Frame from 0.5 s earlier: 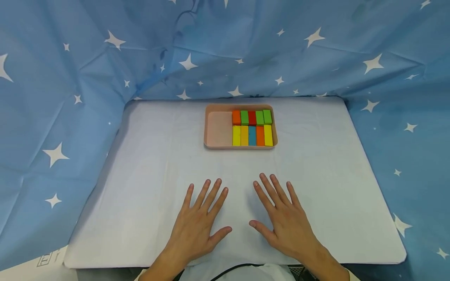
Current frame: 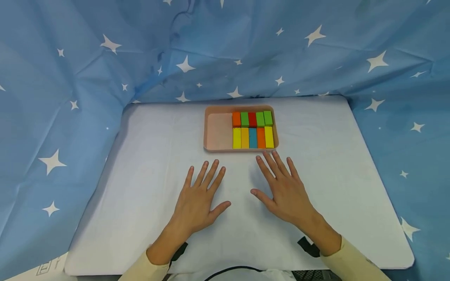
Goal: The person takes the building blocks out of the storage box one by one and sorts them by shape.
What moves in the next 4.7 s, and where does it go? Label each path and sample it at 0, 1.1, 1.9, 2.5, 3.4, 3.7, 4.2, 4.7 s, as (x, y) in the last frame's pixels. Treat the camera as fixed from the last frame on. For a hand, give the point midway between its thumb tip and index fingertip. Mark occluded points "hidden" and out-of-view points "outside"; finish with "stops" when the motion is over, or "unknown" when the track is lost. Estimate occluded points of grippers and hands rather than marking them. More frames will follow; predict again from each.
short orange block: (236, 119) (236, 119) (237, 120) (233, 121) (204, 162) (202, 170) (204, 173) (204, 174)
left hand: (230, 186) (238, 127) (242, 120) (238, 122) (209, 164) (206, 172) stops
right hand: (259, 175) (279, 127) stops

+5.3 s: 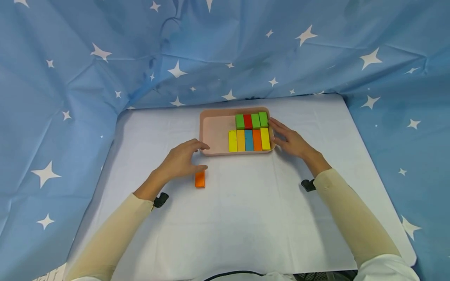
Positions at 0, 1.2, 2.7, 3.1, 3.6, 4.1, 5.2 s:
short green block: (240, 121) (240, 121) (223, 172) (221, 174) stops
left hand: (211, 159) (247, 121) (228, 172) (227, 175) (225, 176) (223, 176) (250, 133)

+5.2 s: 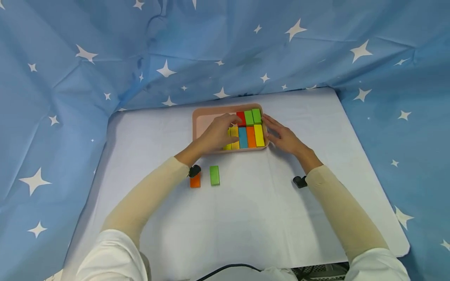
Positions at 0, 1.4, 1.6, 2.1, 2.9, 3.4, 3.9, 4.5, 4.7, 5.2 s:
short red block: (241, 118) (237, 114) (237, 116) (242, 138) (236, 173) stops
left hand: (243, 131) (243, 115) (242, 117) (245, 139) (240, 174) (239, 174) (236, 171) (254, 124) (255, 120) (259, 118)

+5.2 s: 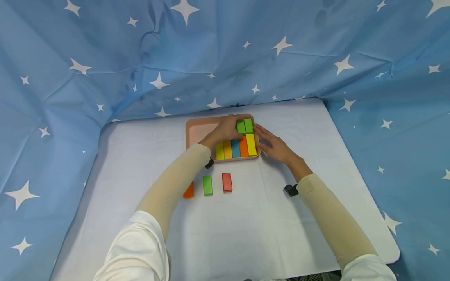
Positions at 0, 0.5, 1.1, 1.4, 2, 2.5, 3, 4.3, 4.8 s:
short green block: (241, 127) (240, 126) (241, 131) (246, 150) (248, 178) stops
left hand: (250, 127) (248, 126) (246, 131) (251, 151) (253, 179) (253, 180) (251, 180) (254, 125) (256, 128)

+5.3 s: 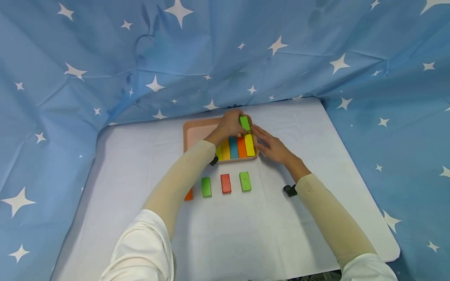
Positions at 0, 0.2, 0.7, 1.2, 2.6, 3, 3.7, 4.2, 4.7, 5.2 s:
short green block: (245, 123) (244, 122) (251, 132) (263, 165) (267, 178) stops
left hand: (249, 124) (249, 123) (255, 133) (267, 165) (271, 175) (266, 162) (221, 144) (222, 150) stops

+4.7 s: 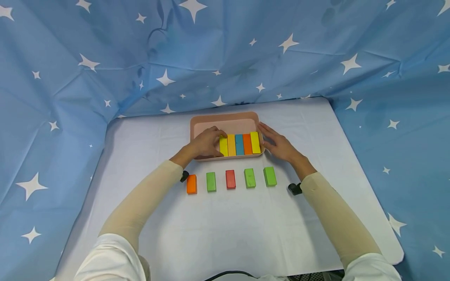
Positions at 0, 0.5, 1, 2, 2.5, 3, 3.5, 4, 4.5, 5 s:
long yellow block: (224, 146) (224, 146) (223, 146) (210, 148) (195, 186) (190, 207) (189, 215) stops
left hand: (229, 147) (229, 146) (228, 146) (215, 148) (200, 186) (196, 209) (195, 218) (194, 219) (194, 217) (214, 175)

